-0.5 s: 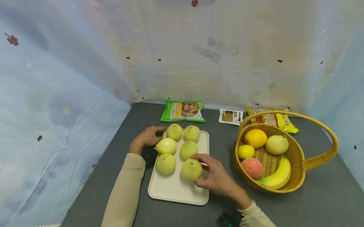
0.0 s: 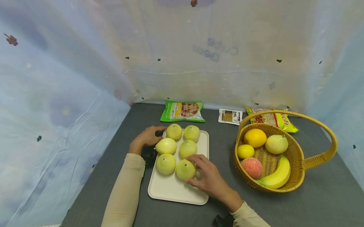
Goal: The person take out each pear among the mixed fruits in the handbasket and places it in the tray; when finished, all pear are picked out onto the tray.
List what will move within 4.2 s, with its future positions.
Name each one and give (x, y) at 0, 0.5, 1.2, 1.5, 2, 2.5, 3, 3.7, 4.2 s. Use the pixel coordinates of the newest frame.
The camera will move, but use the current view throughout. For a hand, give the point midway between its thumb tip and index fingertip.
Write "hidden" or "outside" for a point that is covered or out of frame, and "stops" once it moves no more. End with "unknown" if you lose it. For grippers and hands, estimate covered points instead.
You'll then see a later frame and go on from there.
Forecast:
pale green pear: (276, 144) (276, 144) (276, 144) (276, 144) (275, 148) (273, 151) (273, 150) (230, 163) (198, 179)
right hand: (183, 172) (199, 165) (264, 138) (274, 137) (276, 144) (268, 148) (266, 145) (228, 163) (195, 178)

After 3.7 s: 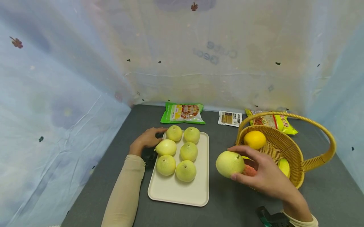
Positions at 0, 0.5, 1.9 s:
pale green pear: (230, 164) (198, 180) (170, 187)
right hand: (227, 165) (195, 179) (167, 190)

